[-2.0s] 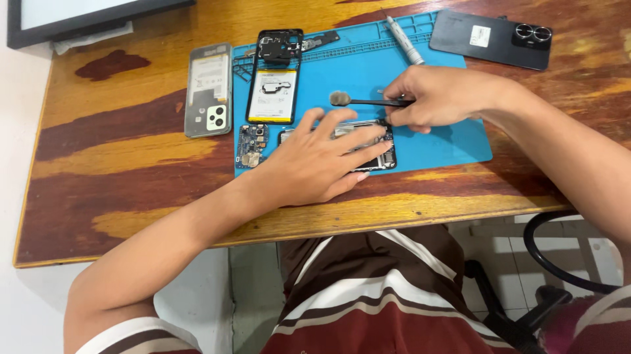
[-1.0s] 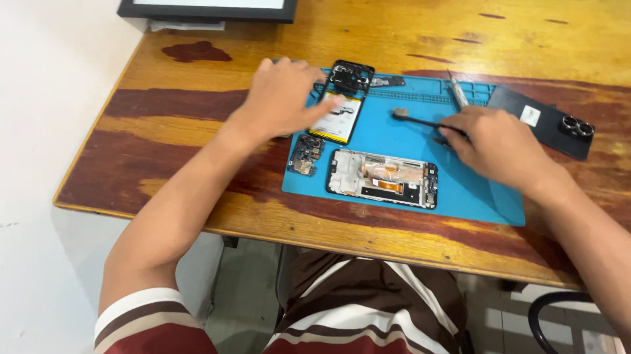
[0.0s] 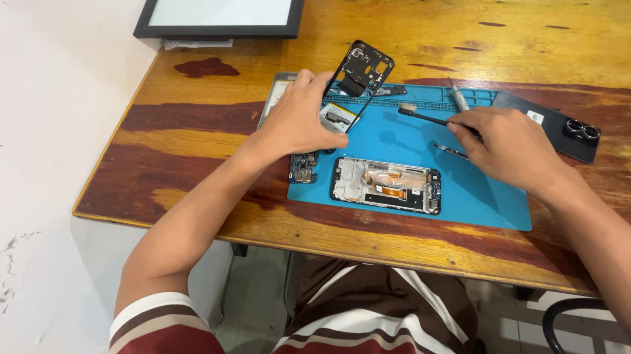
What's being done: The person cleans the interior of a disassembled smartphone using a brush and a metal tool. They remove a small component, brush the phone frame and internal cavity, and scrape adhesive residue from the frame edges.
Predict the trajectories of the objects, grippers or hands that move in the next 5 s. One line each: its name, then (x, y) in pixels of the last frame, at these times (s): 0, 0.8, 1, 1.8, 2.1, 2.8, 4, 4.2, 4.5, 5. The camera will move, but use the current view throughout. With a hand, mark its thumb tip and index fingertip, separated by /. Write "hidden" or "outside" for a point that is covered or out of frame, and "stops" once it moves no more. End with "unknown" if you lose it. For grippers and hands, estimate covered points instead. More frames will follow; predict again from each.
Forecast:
black cleaning brush: (441, 121) (436, 125) (424, 125) (422, 119) (438, 118) (439, 117) (427, 142) (445, 130) (415, 143) (426, 126)
black plastic phone midframe: (350, 90) (342, 135) (348, 127) (371, 136) (352, 118) (355, 114) (369, 120) (365, 120) (370, 119) (350, 105)
left hand: (342, 141)/(328, 72) (363, 147)/(334, 86) (362, 150)/(338, 86) (372, 164)/(366, 92) (361, 146)/(352, 79) (362, 143)/(356, 70) (351, 141)/(383, 86) (348, 140)/(378, 82) (355, 145)/(381, 82) (369, 117)/(355, 86)
right hand: (453, 129)/(454, 121) (451, 131)/(453, 119) (436, 136)/(436, 125) (435, 128)/(441, 121) (455, 128)/(463, 125) (452, 126)/(460, 125) (438, 151)/(450, 145) (451, 135)/(469, 125) (426, 152)/(440, 150) (442, 138)/(447, 131)

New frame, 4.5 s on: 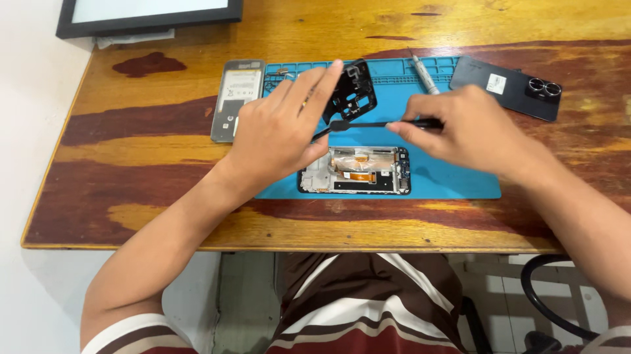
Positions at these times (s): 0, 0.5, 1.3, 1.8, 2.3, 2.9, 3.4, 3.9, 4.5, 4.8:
black cleaning brush: (385, 124) (393, 104) (379, 137) (379, 141) (377, 155) (350, 176) (367, 134) (375, 148) (369, 146) (384, 141)
black plastic phone midframe: (333, 103) (309, 89) (302, 116) (301, 119) (272, 108) (282, 118) (328, 114) (324, 111) (317, 105) (292, 98)
left hand: (321, 133)/(337, 60) (331, 100)/(313, 67) (277, 57)/(325, 64) (234, 60)/(326, 72) (154, 65)/(277, 54) (187, 70)/(292, 63) (256, 106)/(321, 63) (262, 128)/(314, 49) (257, 107)/(305, 54) (218, 76)/(276, 47)
right hand: (397, 132)/(412, 129) (412, 116)/(416, 108) (394, 142)/(396, 133) (396, 146)/(396, 136) (389, 163)/(385, 162) (363, 182)/(366, 182) (394, 145)/(394, 162) (397, 154)/(404, 175) (387, 154)/(393, 176) (396, 147)/(421, 154)

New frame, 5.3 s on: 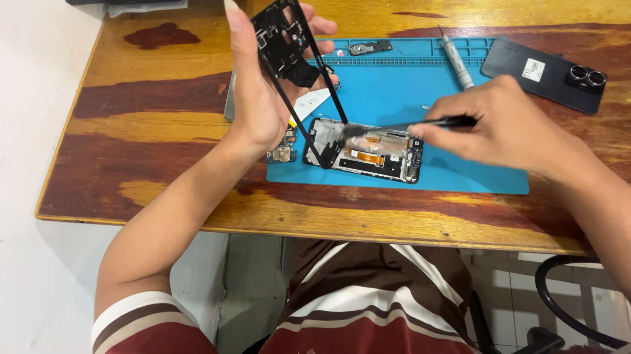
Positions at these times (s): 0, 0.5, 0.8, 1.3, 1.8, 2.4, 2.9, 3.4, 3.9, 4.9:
black cleaning brush: (406, 126) (403, 134) (415, 116) (418, 109) (422, 123) (451, 87) (427, 102) (425, 107) (422, 109) (423, 100)
black plastic phone midframe: (303, 79) (319, 112) (330, 125) (330, 134) (324, 147) (392, 170) (405, 174) (403, 176) stops
left hand: (228, 27)/(311, 20) (276, 27)/(348, 56) (296, 54)/(356, 68) (293, 52)/(365, 82) (312, 52)/(375, 104) (363, 137)/(397, 120) (381, 155)/(402, 122) (380, 156)/(403, 121) (382, 158)/(401, 128) (377, 152)/(399, 129)
right hand: (423, 136)/(433, 129) (417, 143)/(432, 130) (429, 125)/(441, 111) (431, 121)/(451, 109) (433, 131)/(451, 113) (430, 132)/(429, 127) (415, 136)/(416, 129) (414, 134)/(414, 126) (413, 138)/(415, 134) (413, 135)/(408, 133)

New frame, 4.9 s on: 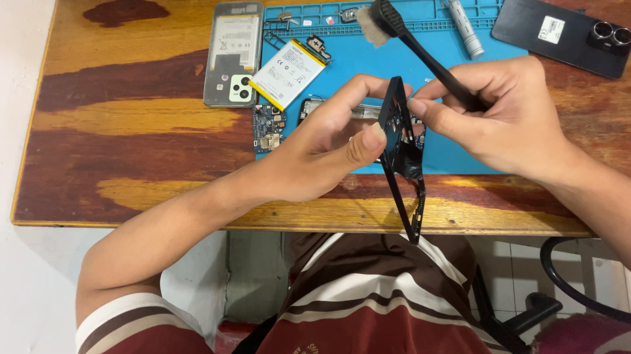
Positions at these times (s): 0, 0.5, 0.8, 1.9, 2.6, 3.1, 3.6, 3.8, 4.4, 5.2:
black cleaning brush: (431, 64) (430, 64) (428, 65) (425, 68) (428, 67) (429, 63) (425, 72) (428, 65) (411, 84) (412, 76)
left hand: (377, 138)/(403, 102) (377, 140)/(402, 104) (380, 142)/(402, 104) (375, 138)/(399, 104) (379, 134)/(403, 100) (381, 141)/(403, 105) (381, 140)/(404, 103) (382, 133)/(404, 94) (373, 120)/(396, 91) (379, 128)/(400, 102)
right hand: (418, 108)/(412, 105) (418, 110)/(413, 105) (417, 110)/(414, 107) (418, 113)/(413, 107) (415, 110)/(410, 104) (416, 109)/(411, 104) (417, 110)/(414, 101) (425, 114)/(420, 109) (420, 122)/(418, 118) (416, 111)/(415, 107)

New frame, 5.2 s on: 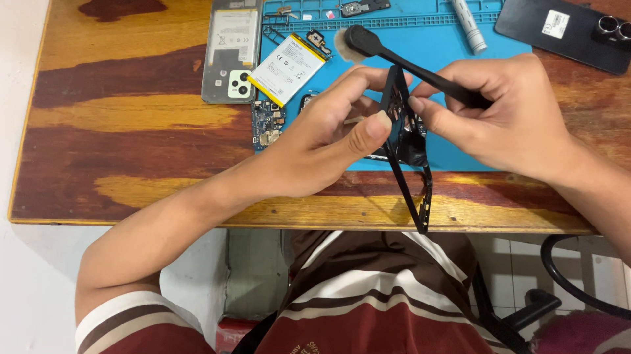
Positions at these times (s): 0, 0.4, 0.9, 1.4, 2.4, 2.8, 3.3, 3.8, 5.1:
black cleaning brush: (416, 70) (418, 71) (424, 48) (425, 53) (394, 123) (378, 164) (411, 132) (375, 128) (387, 131)
black plastic phone midframe: (406, 148) (407, 147) (361, 112) (318, 102) (304, 104) (293, 98) (297, 66) (336, 79) (349, 84)
left hand: (382, 123)/(403, 97) (380, 129)/(406, 96) (293, 37)/(363, 31) outside/(355, 13) (291, 10)/(315, 45) (271, 1)/(302, 37) outside (334, 51)/(372, 13) (280, 61)/(385, 75)
right hand: (420, 106)/(419, 101) (421, 106)/(422, 101) (445, 63)/(446, 82) (442, 66)/(456, 75) (412, 131)/(415, 139) (398, 176)/(409, 164) (422, 144)/(440, 137) (390, 136)/(409, 136) (403, 138)/(417, 128)

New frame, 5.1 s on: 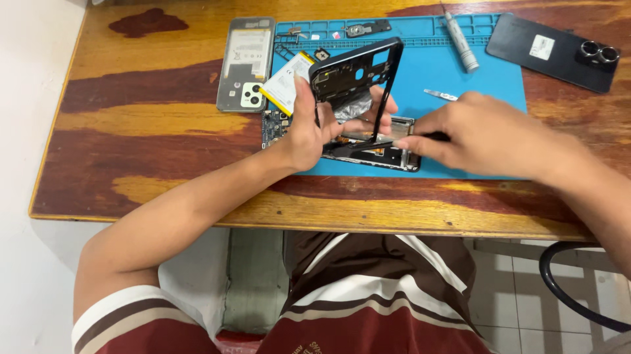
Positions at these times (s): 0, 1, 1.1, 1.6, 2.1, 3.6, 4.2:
black cleaning brush: (386, 144) (401, 140) (408, 128) (441, 75) (462, 49) (422, 81) (422, 81)
black plastic phone midframe: (353, 101) (374, 145) (372, 147) (373, 126) (354, 106) (332, 79) (342, 89)
metal pry tool: (450, 97) (450, 97) (450, 97) (450, 97) (450, 97) (450, 97) (461, 104)
left hand: (294, 80)/(385, 95) (366, 79)/(423, 97) (364, 79)/(423, 90) (347, 65)/(406, 80) (327, 43)/(393, 59) (296, 42)/(368, 47) (318, 63)/(370, 57)
right hand: (401, 150)/(414, 142) (431, 147)/(460, 121) (441, 135)/(472, 112) (475, 83)/(490, 71) (477, 51)/(489, 60) (452, 96)/(462, 69) (466, 120)/(458, 96)

